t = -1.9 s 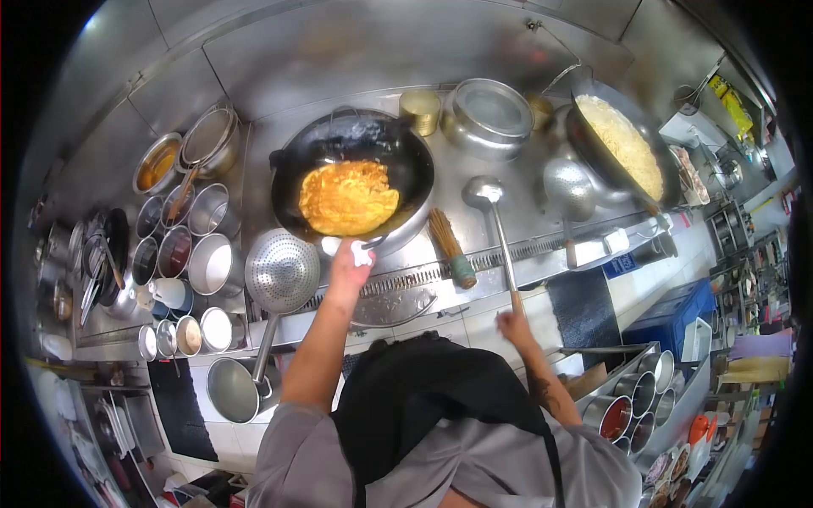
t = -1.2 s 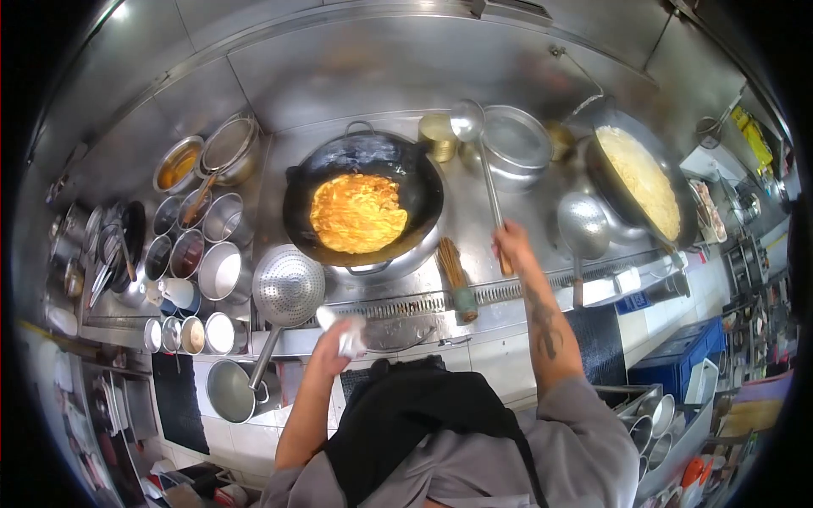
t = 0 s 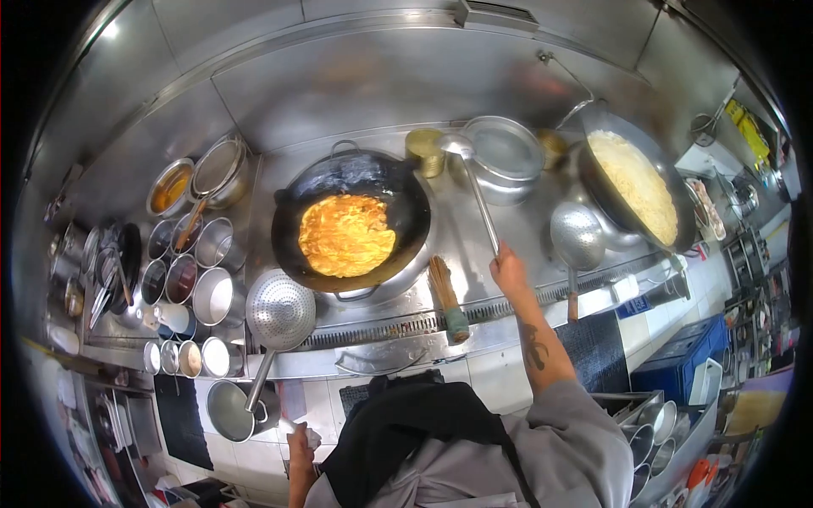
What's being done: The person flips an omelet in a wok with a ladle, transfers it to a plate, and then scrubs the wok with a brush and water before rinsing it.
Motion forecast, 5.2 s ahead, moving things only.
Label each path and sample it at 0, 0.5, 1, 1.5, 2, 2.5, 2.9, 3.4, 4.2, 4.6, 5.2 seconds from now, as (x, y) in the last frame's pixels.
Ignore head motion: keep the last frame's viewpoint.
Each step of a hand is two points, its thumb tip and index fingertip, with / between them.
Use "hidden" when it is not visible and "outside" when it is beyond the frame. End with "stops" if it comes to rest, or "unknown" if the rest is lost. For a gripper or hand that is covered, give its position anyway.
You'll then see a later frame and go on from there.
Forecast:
black wok: (352, 220) (352, 220) (352, 220) (352, 220) (352, 220) (352, 220) (352, 220) (351, 220) (350, 236) (353, 242) (350, 256)
steel ladle with wooden handle: (478, 197) (450, 158) (445, 159) (491, 200) (548, 194) (535, 209) (571, 238) (516, 300) (518, 302) (523, 302) (424, 325)
white cloth: (307, 436) (312, 433) (315, 464) (306, 439) (313, 441) (312, 440) (307, 404) (355, 305) (346, 319) (347, 321) (337, 330)
golden omelet: (346, 235) (346, 235) (346, 235) (346, 235) (346, 235) (346, 235) (346, 235) (346, 235) (344, 251) (347, 249) (338, 248)
left hand: (304, 423)/(305, 425) (310, 424)/(310, 425) (330, 455)/(325, 458) (320, 440)/(308, 441) (327, 442)/(318, 442) (326, 438)/(319, 436) (300, 392)/(314, 391) (330, 289)/(353, 289) (346, 296)/(349, 295) (346, 305)/(349, 302) (339, 311)/(340, 309)
right hand: (498, 259)/(501, 243) (460, 198)/(460, 198) (449, 188)/(452, 185) (502, 263)/(505, 255) (536, 234)/(536, 236) (552, 236)/(542, 232) (559, 279)/(559, 277) (515, 353)/(520, 348) (514, 373)/(520, 365) (531, 365)/(532, 361) (511, 375)/(500, 346)

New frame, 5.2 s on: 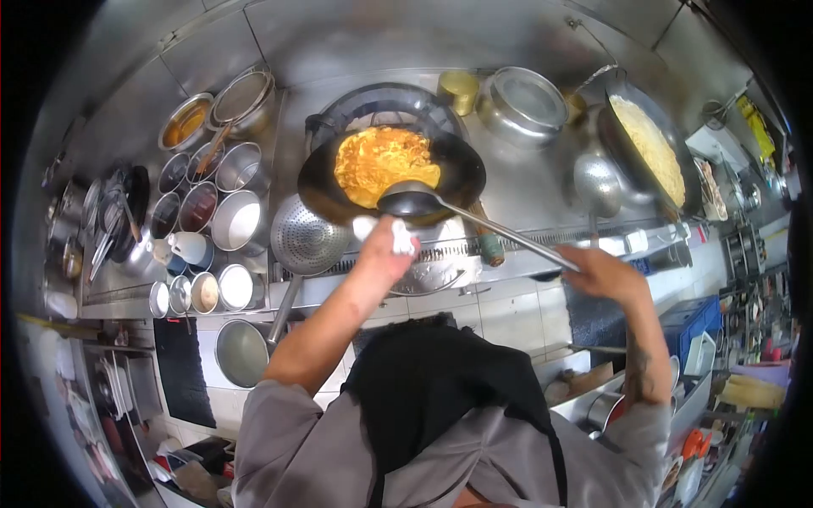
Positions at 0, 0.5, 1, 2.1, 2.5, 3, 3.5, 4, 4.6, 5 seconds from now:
black wok: (393, 175) (384, 176) (386, 181) (543, 397) (569, 482) (569, 486) (569, 491) (577, 461) (584, 411) (588, 369)
steel ladle with wooden handle: (489, 226) (434, 210) (423, 205) (514, 504) outside outside outside outside (572, 501) (578, 478)
white cloth: (395, 235) (367, 234) (360, 279) (449, 435) (491, 481) (494, 476) (497, 470) (492, 463) (487, 438) (502, 412)
golden omelet: (385, 164) (365, 161) (378, 138) (545, 442) outside outside outside (570, 457) (568, 419) (589, 376)
left hand: (398, 214)/(400, 213) (376, 216)/(377, 216) (364, 265)/(367, 270) (465, 434)/(462, 431) (504, 484)/(502, 483) unknown
right hand: (571, 276)/(560, 247) (509, 244)/(496, 226) (480, 247)/(477, 232) outside outside outside outside outside outside (532, 507)/(550, 495)

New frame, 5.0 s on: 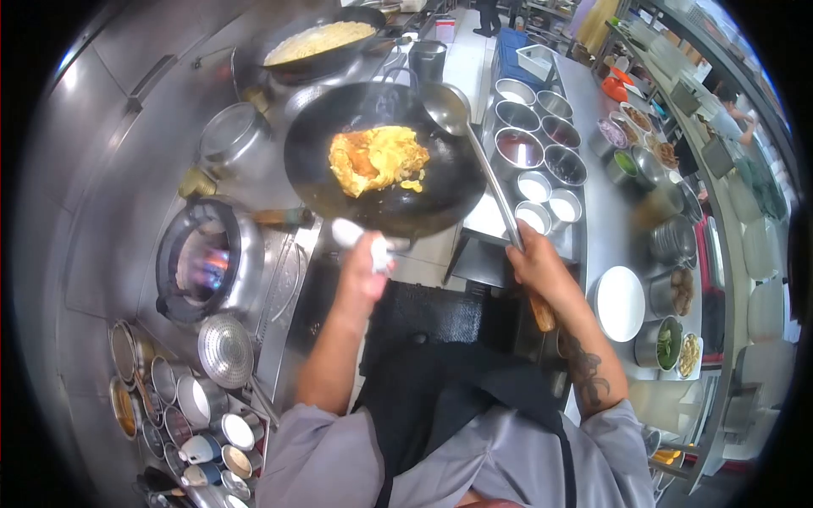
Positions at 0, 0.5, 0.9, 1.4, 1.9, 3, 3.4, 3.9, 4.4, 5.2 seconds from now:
black wok: (386, 160) (422, 197) (519, 197) (592, 229) (599, 213) (623, 219) (626, 211) (625, 208) (635, 216) (575, 229)
steel ladle with wooden handle: (494, 190) (469, 277) (574, 302) (673, 366) (636, 369) (643, 274) (641, 320) (669, 344) (632, 301) (598, 334)
white cloth: (373, 249) (376, 276) (448, 270) (536, 289) (555, 278) (575, 274) (578, 266) (577, 262) (583, 270) (513, 302)
golden omelet: (376, 159) (411, 217) (516, 198) (646, 253) (622, 285) (618, 303) stops
left hand: (375, 235)/(378, 236) (383, 264)/(385, 266) (460, 261)/(461, 261) (549, 284)/(546, 277) (565, 270)/(564, 265) (586, 268)/(583, 264) (591, 257)/(589, 252) (589, 255)/(587, 248) (595, 260)/(593, 256) (523, 289)/(526, 290)
right hand: (511, 249)/(511, 227) (497, 311)/(477, 302) (587, 356)/(570, 336) (669, 411)/(663, 389) (617, 403)/(619, 391) (642, 348)/(650, 322) (640, 389)/(649, 367) (663, 412)/(674, 389) (632, 383)/(643, 356) (594, 375)/(581, 360)

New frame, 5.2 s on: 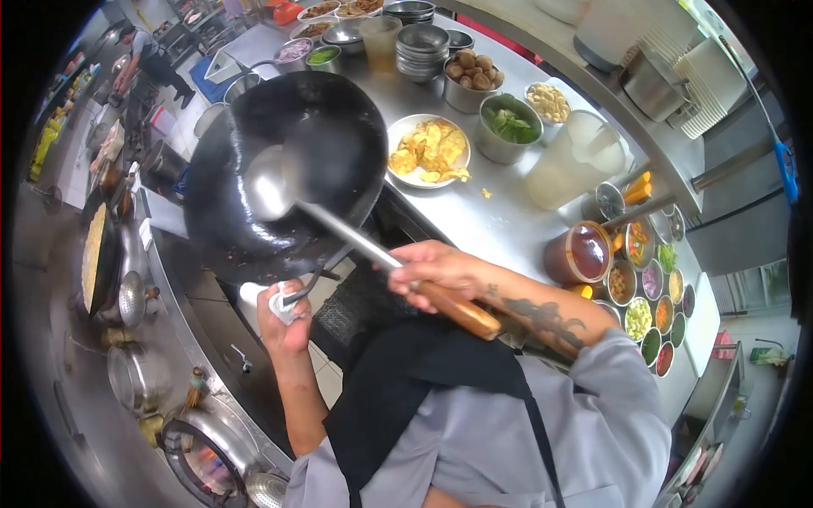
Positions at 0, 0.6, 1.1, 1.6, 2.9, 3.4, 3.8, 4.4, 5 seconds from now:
black wok: (286, 177) (184, 258) (172, 321) (186, 405) (203, 468) stops
steel ladle with wooden handle: (356, 240) (255, 319) (218, 348) (185, 413) (124, 425) (103, 366) (111, 373) (148, 435) (95, 416)
white cloth: (278, 302) (222, 384) (234, 409) (261, 424) (314, 466) (302, 451) (293, 452) stops
left hand: (272, 286)/(277, 282) (201, 374)/(210, 365) (200, 404)/(204, 399) (223, 443)/(225, 442) (275, 469)/(286, 484) (269, 455)/(272, 476) (262, 462)/(262, 481) (199, 453)/(202, 455) (198, 454)/(200, 456)
right hand: (396, 273)/(378, 271) (461, 153)/(464, 148) (389, 162)/(375, 150) (196, 390)/(202, 397) (124, 415)/(126, 414) (113, 354)/(112, 350) (115, 369)/(118, 370) (136, 406)/(145, 418) (109, 396)/(104, 396)

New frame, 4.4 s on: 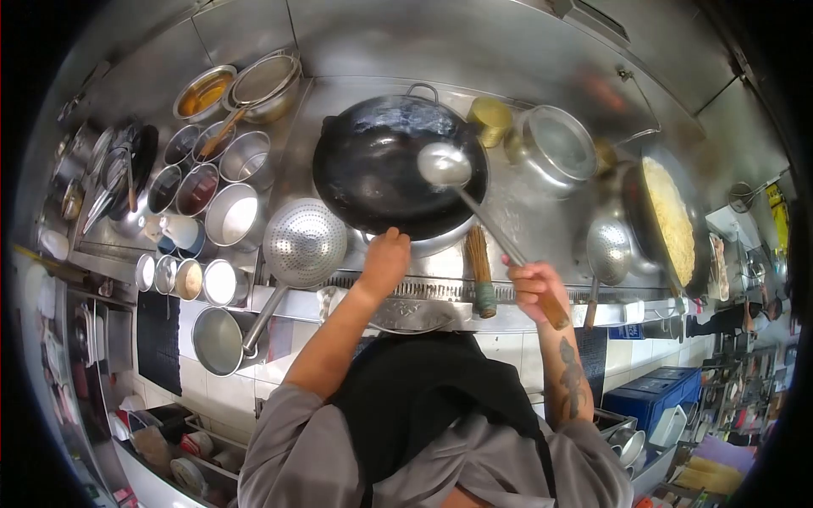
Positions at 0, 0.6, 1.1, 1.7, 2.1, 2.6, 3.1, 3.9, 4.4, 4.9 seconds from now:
steel ladle with wooden handle: (489, 225) (585, 121) (594, 188) (574, 184) (546, 189) (598, 188) (579, 177) (554, 174) (564, 133) (551, 219)
left hand: (409, 247)/(403, 248) (407, 249)/(404, 249) (415, 250)/(413, 247) (458, 166)/(456, 162) (452, 151)/(454, 153) (406, 159)/(404, 168) (442, 167)/(439, 172) (535, 103)/(530, 107) (565, 79)/(548, 57) (436, 230)/(430, 212)
right hand: (532, 266)/(509, 259) (581, 198)/(586, 178) (581, 206)/(581, 210) (599, 240)/(577, 227) (552, 272)/(550, 244) (584, 212)/(584, 214) (606, 234)/(584, 223) (539, 145)/(533, 150) (527, 200)/(530, 211) (553, 275)/(559, 276)

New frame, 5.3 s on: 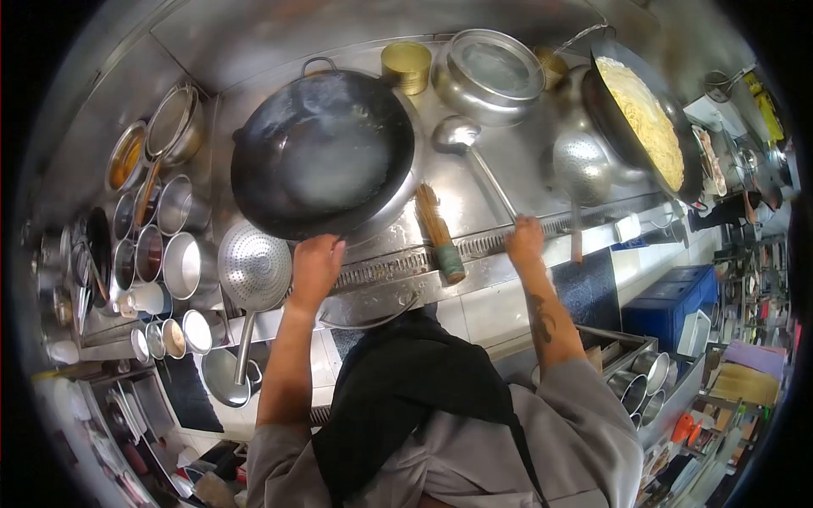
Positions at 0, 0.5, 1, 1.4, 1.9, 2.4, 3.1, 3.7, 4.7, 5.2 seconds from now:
black wok: (323, 155) (317, 156) (312, 158) stops
steel ladle with wooden handle: (490, 179) (263, 269) stops
bamboo wok brush: (440, 234) (464, 187) (281, 159) (257, 169) (307, 180) (312, 118) (359, 173) (258, 180) (359, 173) (301, 124)
left hand: (343, 245)/(337, 242) (337, 249)/(329, 251) (334, 253)/(330, 254) (298, 301)/(287, 284) (311, 416)/(307, 414) (349, 443)/(352, 442) (322, 426)/(327, 428) (295, 406)/(297, 399) (299, 332)/(267, 313) (285, 334)/(271, 315)
right hand: (513, 231)/(521, 219) (472, 214)/(469, 205) (304, 180)/(305, 170) (272, 190)/(281, 186) (326, 194)/(321, 174) (322, 138)/(330, 124) (375, 189)/(378, 177) (270, 203)/(276, 196) (370, 186)/(365, 170) (312, 144)/(316, 137)

